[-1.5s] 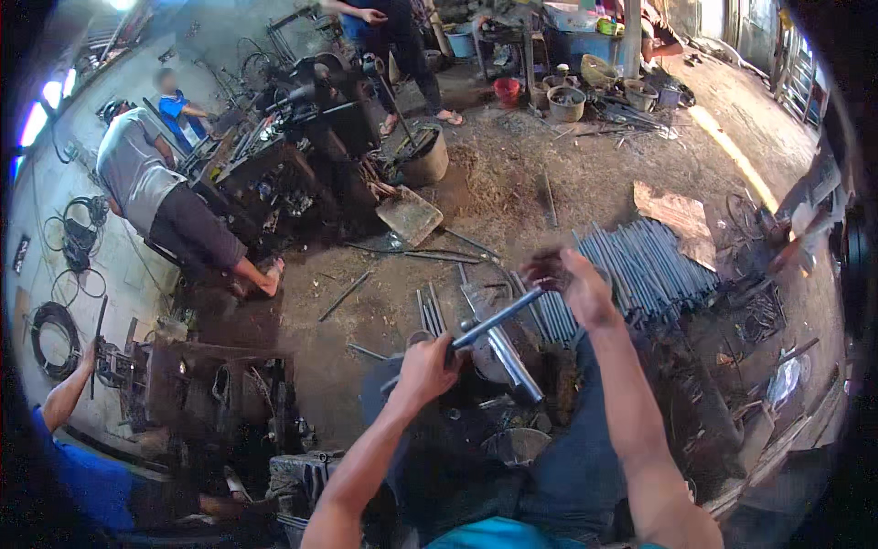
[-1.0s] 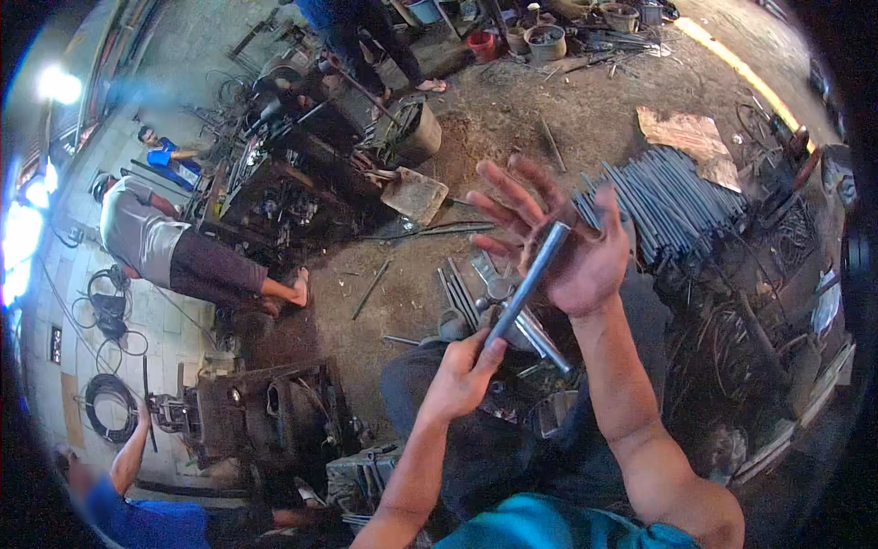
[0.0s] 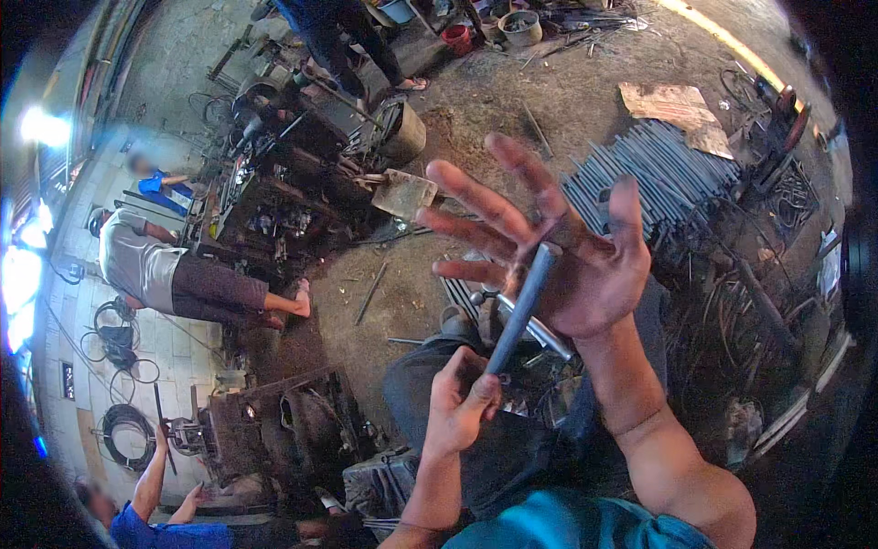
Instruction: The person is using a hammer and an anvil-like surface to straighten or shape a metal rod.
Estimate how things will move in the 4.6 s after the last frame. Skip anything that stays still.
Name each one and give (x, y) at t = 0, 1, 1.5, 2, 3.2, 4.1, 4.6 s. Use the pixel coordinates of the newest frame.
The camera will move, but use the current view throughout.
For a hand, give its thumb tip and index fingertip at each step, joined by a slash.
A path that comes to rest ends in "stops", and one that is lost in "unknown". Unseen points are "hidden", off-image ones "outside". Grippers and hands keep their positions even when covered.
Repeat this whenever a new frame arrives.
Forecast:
gray metal rod: (510, 336) (506, 338) (498, 335) (504, 339) (371, 390) (511, 326) (517, 321)
left hand: (493, 370)/(490, 376) (496, 369)/(496, 373) (479, 367)/(498, 373) (488, 369)/(502, 376) (400, 389)/(383, 352) (524, 361)/(508, 331) (519, 377)/(481, 376)
right hand: (635, 168)/(491, 134) (634, 168)/(501, 128) (631, 171)/(500, 128) (632, 176)/(502, 129) (611, 164)/(500, 135) (613, 159)/(513, 137) (621, 155)/(536, 131)

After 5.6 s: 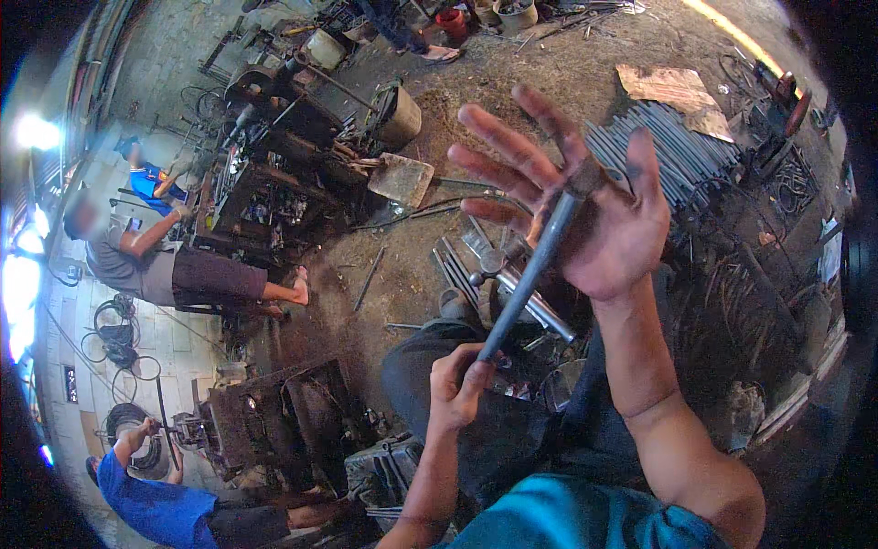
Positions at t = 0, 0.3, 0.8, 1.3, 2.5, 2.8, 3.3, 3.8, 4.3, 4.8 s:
gray metal rod: (512, 309) (512, 309) (510, 320) (490, 359) (477, 363) (479, 370) (484, 368) (498, 361) (500, 358) (486, 334)
ball-peen hammer with steel handle: (532, 299) (532, 299) (532, 299) (536, 294) (542, 270) (541, 267) (554, 280) (564, 289) (547, 304) (555, 304)
left hand: (490, 364)/(490, 354) (489, 359)/(487, 354) (476, 358)/(502, 361) (498, 355)/(493, 371) (483, 351)/(490, 373) (486, 354)/(493, 379) (490, 352)/(499, 374) (507, 346)/(512, 369) (507, 344)/(512, 362) (497, 325)/(492, 341)
right hand: (650, 125)/(519, 88) (651, 123)/(522, 86) (629, 127)/(517, 95) (522, 270)/(533, 257) (543, 288)/(555, 285) (540, 282)/(549, 300) (545, 302)/(554, 294) (553, 304)/(565, 294) (537, 320)/(548, 304) (541, 317)/(547, 312)

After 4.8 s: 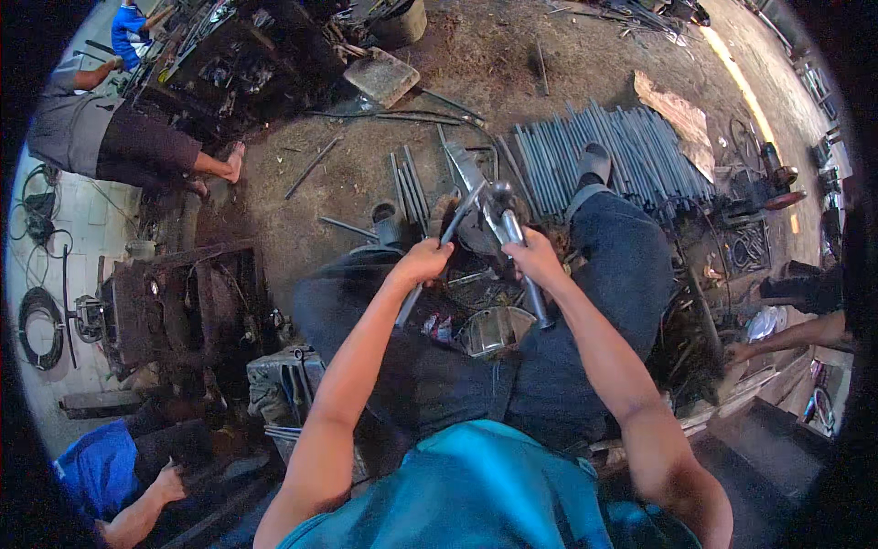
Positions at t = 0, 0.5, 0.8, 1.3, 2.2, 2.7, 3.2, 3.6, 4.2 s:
ball-peen hammer with steel handle: (516, 242) (518, 244) (518, 240) (525, 243) (529, 240) (524, 227) (527, 240) (535, 254) (537, 258)
left hand: (452, 244)/(442, 259) (445, 241)/(428, 257) (445, 240)/(426, 251) (439, 240)/(421, 248) (442, 246)/(421, 259) stops
right hand: (505, 248)/(510, 246) (503, 241)/(508, 248) (510, 219)/(514, 245) (519, 214)/(521, 242) (521, 214)/(525, 245) (515, 201)/(518, 231) (514, 217)/(521, 234) (525, 244)/(528, 254) (516, 277)/(530, 275)

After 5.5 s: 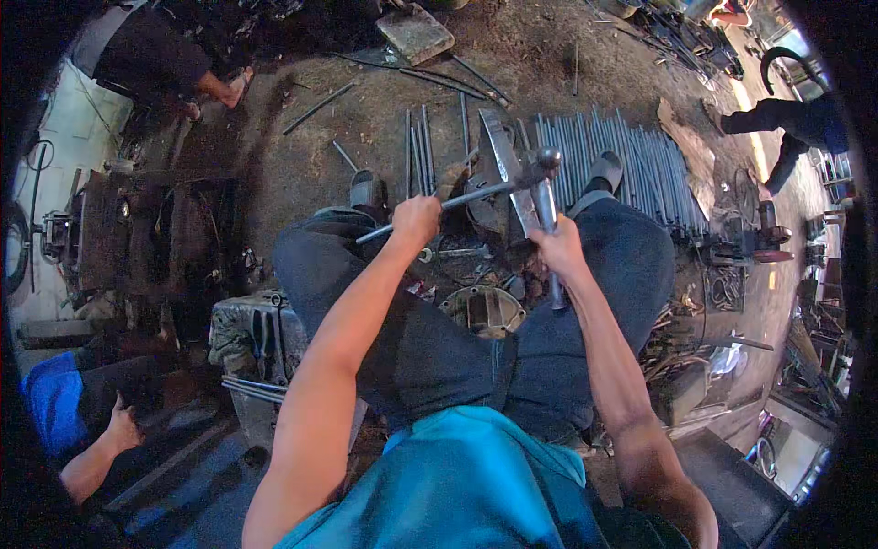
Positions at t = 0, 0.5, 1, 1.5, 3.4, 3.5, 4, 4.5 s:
ball-peen hammer with steel handle: (546, 215) (545, 206) (542, 216) (541, 216) (554, 234) (557, 233) (564, 219) (751, 104)
left hand: (427, 217)/(427, 217) (429, 215)/(427, 217) (430, 217)/(430, 218) (431, 218)/(427, 216) (446, 217)/(430, 214) (447, 217)/(428, 215) (458, 212)/(433, 216) (454, 212)/(428, 212)
right hand: (530, 233)/(535, 229) (528, 221)/(533, 224) (528, 232)/(534, 231) (524, 229)/(531, 230) (536, 244)/(546, 244) (536, 246)/(546, 247) (545, 234)/(558, 230) (620, 113)/(618, 132)

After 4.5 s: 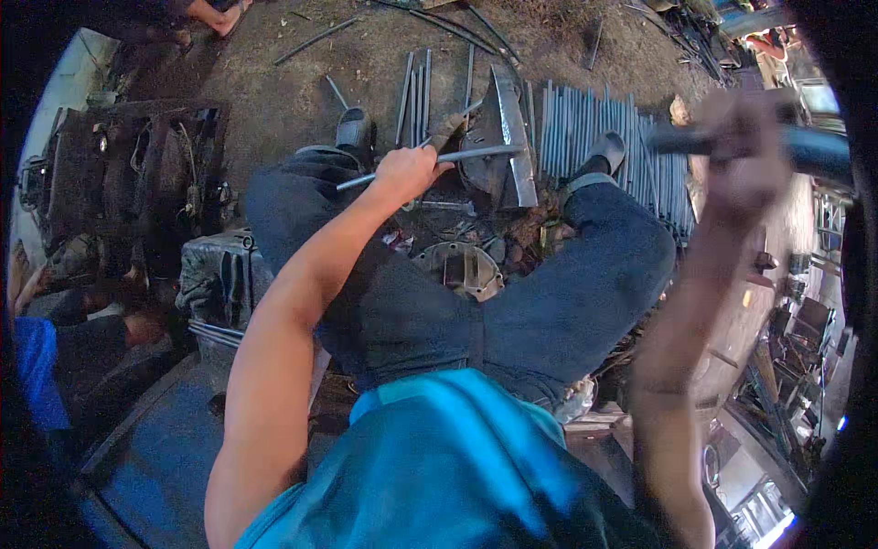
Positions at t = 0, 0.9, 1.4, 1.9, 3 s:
ball-peen hammer with steel handle: (782, 144) (554, 195) (613, 171) (700, 137) (731, 164)
left hand: (445, 168)/(417, 164) (455, 159)/(431, 157) (455, 165)/(429, 162) (451, 160)/(434, 155) (462, 160)/(434, 170)
right hand: (646, 106)/(640, 125) (556, 188)/(544, 213) unknown

